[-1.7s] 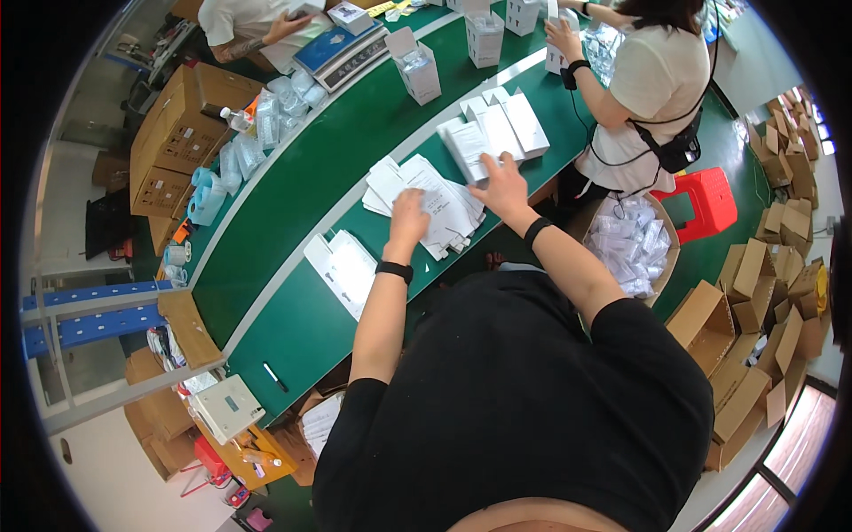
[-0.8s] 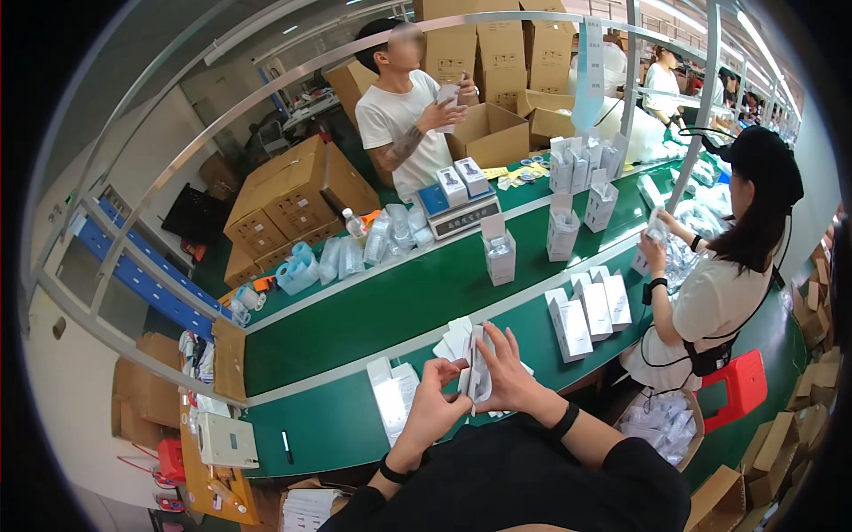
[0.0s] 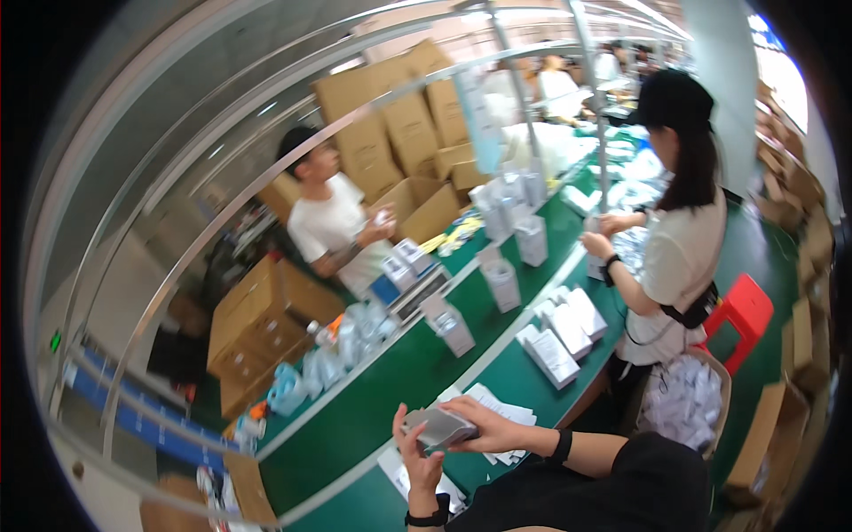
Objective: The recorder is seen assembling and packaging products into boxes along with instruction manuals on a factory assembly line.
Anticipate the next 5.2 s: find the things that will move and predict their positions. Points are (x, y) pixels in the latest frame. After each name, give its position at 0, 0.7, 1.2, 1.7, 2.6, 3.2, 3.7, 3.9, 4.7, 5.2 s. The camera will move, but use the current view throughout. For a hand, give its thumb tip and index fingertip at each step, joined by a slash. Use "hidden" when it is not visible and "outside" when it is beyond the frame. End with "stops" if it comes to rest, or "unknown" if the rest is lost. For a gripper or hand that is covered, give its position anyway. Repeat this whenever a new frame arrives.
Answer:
white product box: (439, 427) (470, 411) (485, 423) (478, 431) (516, 371) stops
white product box: hidden hidden hidden hidden (487, 406) (433, 432) (461, 423) (472, 423) (479, 420) (494, 433)
left hand: (449, 447)/(412, 422) (467, 409)/(466, 393) (480, 426)/(478, 410) (488, 445)/(467, 414) (498, 444)/(493, 428) (439, 448)/(407, 434) (458, 415)/(454, 403) (455, 416)/(458, 401) (474, 430)/(468, 407) (496, 447)/(478, 418)
right hand: (452, 449)/(439, 404) (482, 407)/(477, 390) (493, 420)/(484, 401) (487, 442)/(489, 406) (521, 444)/(515, 410) (452, 454)/(438, 405) (468, 418)/(463, 398) (475, 410)/(471, 396) (486, 422)/(475, 403) (497, 442)/(493, 408)

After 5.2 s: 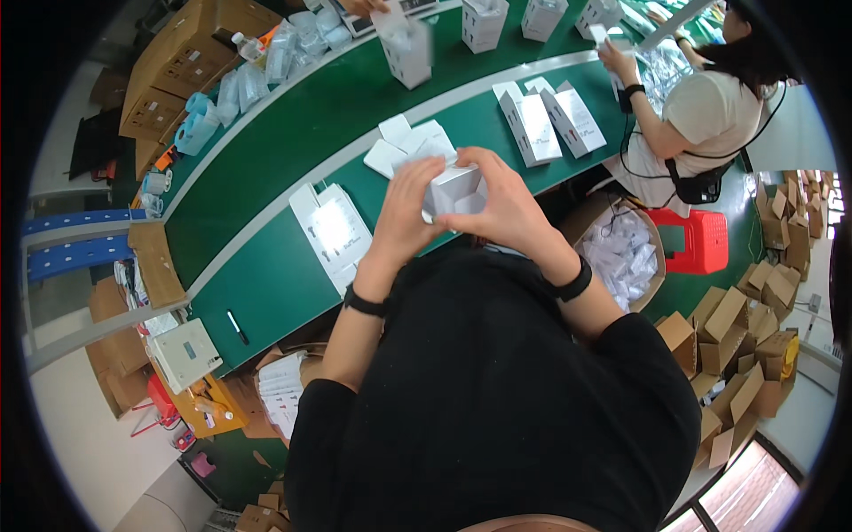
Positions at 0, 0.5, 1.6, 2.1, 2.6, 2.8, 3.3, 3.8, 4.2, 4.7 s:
white product box: (455, 193) (515, 131) stops
white product box: hidden (430, 167) (388, 168) (410, 174) (428, 192) (426, 196) (449, 204) (456, 194) (516, 130) (514, 126)
left hand: (447, 212)/(436, 165) (456, 215)/(461, 177) (365, 200)/(328, 161) (409, 169)/(401, 146) (399, 171)/(423, 155) (398, 174)/(420, 161) (436, 195)/(439, 181) (458, 223)/(438, 162) (454, 208)/(455, 172) (452, 206)/(460, 185)
right hand: (456, 206)/(464, 159) (512, 198)/(522, 181) (391, 211)/(394, 134) (421, 167)/(418, 132) (441, 174)/(429, 149) (447, 179)/(431, 155) (460, 190)/(449, 161) (452, 200)/(461, 157) (523, 164)/(533, 143) (479, 215)/(482, 207)

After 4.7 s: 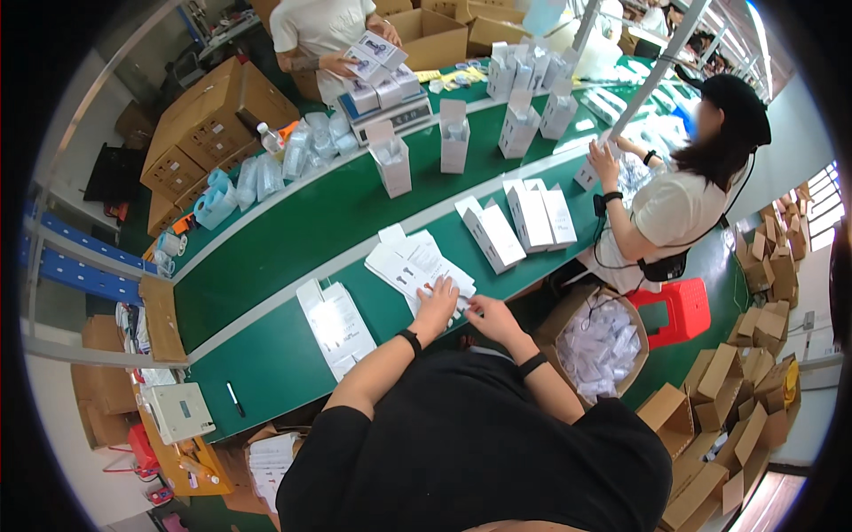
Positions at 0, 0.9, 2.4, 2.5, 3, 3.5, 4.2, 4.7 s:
white product box: (419, 270) (364, 280) (428, 278) (455, 251) (483, 248) stops
white product box: hidden hidden hidden (429, 279) (415, 275) (421, 293) (408, 294) (421, 290)
left hand: (442, 308)/(449, 290) (352, 310)/(347, 274) (430, 297)/(414, 261) (421, 286)/(413, 254) (442, 309)/(449, 289) (408, 325)/(398, 290) (400, 319)/(380, 279) (419, 287)/(414, 268)
right hand: (466, 316)/(469, 309) (381, 316)/(376, 250) (445, 296)/(447, 261) (467, 283)/(471, 255) (476, 324)/(482, 313) (415, 339)/(425, 257) (403, 319)/(409, 263) (427, 271)/(421, 255)

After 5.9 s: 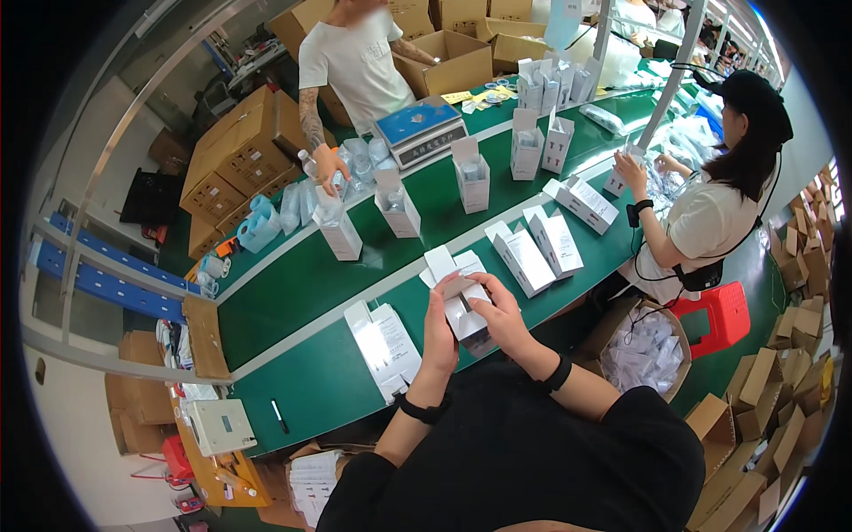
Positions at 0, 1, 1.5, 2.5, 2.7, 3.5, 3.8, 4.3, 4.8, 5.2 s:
white product box: (467, 313) (479, 323) (515, 256) (535, 258) stops
white product box: hidden hidden (463, 291) (444, 333) (432, 322) (478, 299) (480, 298) (482, 298) (481, 295) (478, 301)
left hand: (447, 294)/(452, 275) (466, 339)/(456, 300) (473, 330)/(489, 303) (426, 336)/(389, 305) (433, 357)/(393, 312) (462, 285)/(471, 272) (469, 286)/(472, 270) (464, 281)/(468, 264) (469, 301)/(479, 286) (469, 309)/(457, 272)
right hand: (477, 300)/(465, 282) (476, 334)/(475, 296) (522, 288)/(532, 260) (458, 362)/(447, 302) (441, 358)/(437, 291) (490, 288)/(487, 263) (488, 288)/(486, 265) (489, 289)/(482, 264) (484, 300)/(477, 275) (485, 302)/(477, 278)

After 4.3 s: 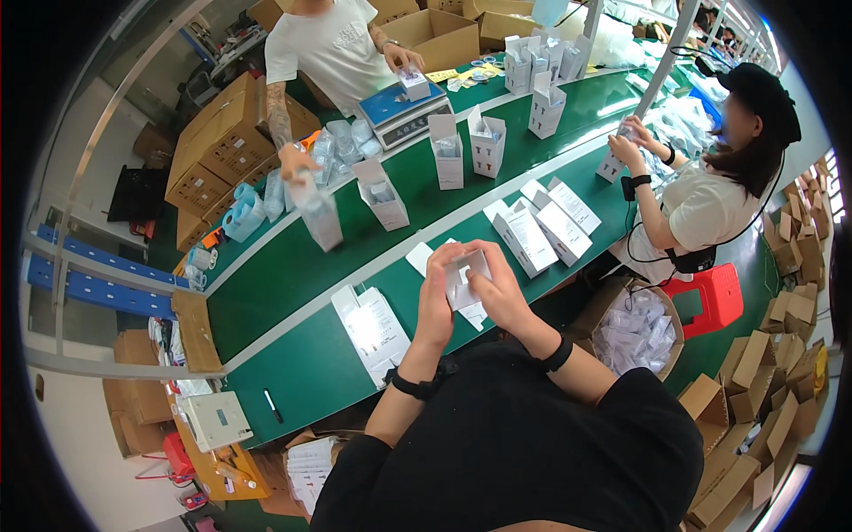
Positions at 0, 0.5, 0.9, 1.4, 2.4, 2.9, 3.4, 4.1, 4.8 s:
white product box: (467, 282) (466, 279) (463, 286) (463, 294) (539, 230) stops
white product box: (458, 279) (458, 279) (458, 279) (458, 279) (458, 279) (461, 286) (478, 294) (349, 389) (333, 401)
left hand: (448, 266)/(452, 247) (454, 286)/(463, 270) (454, 294)/(441, 256) (463, 328)/(442, 272) (482, 319)/(498, 293) (476, 320)/(489, 292) (456, 309)/(452, 287) (380, 340)/(346, 311) (399, 324)/(404, 303)
right hand: (474, 273)/(467, 247) (470, 284)/(462, 257) (470, 286)/(463, 261) (471, 290)/(463, 271) (547, 272)/(559, 249) (506, 310)/(513, 290) (472, 325)/(485, 273) (394, 355)/(390, 299) (406, 321)/(412, 294)

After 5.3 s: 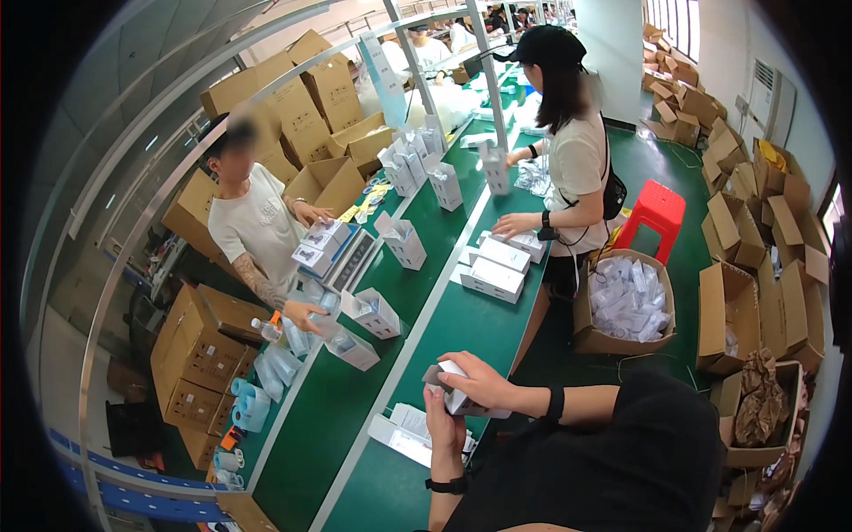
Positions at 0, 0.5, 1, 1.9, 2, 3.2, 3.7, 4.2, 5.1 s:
white product box: (455, 387) (467, 430) (483, 436) (540, 475) (541, 475) (431, 422) (433, 417) (473, 299) (437, 369)
black and silver marker pen: outside outside outside outside outside outside outside outside (433, 449)
left hand: (432, 390)/(436, 372) (453, 446)/(441, 434) outside outside outside (422, 435)/(416, 421) (434, 432)/(408, 415) (379, 519)/(367, 522) (438, 478)/(428, 473)
right hand: (443, 378)/(441, 361) (469, 424)/(453, 412) (467, 439)/(455, 432) (533, 468)/(519, 456) (533, 471)/(517, 459) (430, 417)/(407, 404) (434, 413)/(415, 397) (494, 324)/(488, 302) (403, 454)/(400, 454)

